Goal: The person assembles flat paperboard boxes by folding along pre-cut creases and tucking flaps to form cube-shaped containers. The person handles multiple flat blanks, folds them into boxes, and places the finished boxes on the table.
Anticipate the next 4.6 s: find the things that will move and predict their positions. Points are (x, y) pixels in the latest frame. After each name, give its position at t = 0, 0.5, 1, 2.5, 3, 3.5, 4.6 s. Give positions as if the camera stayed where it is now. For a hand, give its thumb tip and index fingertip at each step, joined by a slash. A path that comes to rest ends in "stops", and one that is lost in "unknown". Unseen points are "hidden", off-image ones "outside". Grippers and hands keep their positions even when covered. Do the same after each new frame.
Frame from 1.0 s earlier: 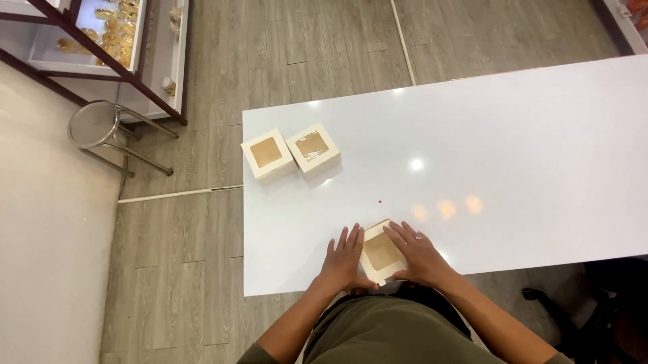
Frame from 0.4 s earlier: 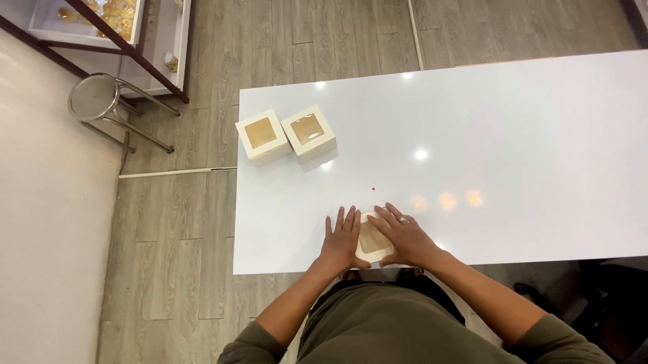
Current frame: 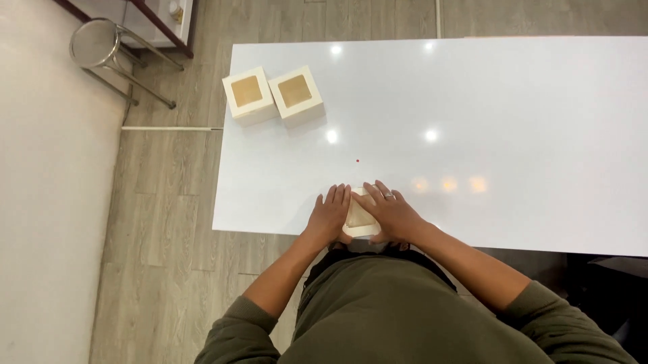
white paperboard box with window: (360, 213) (369, 219) (368, 217) (279, 135) (248, 140) (240, 134) (240, 134)
left hand: (351, 242)/(349, 190) (368, 246)/(359, 196) (363, 241)/(359, 193) (276, 143)/(256, 99) (239, 150)/(253, 112) (297, 117)/(307, 100) (366, 227)/(363, 200)
right hand: (372, 242)/(356, 197) (389, 239)/(367, 201) (385, 238)/(364, 197) (327, 217)/(333, 191) (325, 220)/(333, 191) (325, 219)/(331, 189) (454, 254)/(461, 234)

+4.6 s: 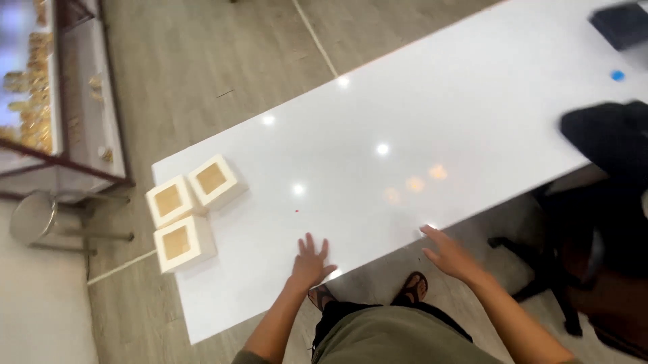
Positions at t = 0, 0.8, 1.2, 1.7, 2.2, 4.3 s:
left hand: (337, 268)/(326, 244) (332, 264)/(317, 250) (336, 258)/(321, 246) (473, 168)/(458, 151) (551, 146)/(509, 124) (543, 148)/(504, 126)
right hand: (424, 252)/(421, 231) (430, 259)/(421, 234) (427, 252)/(421, 234) outside unknown

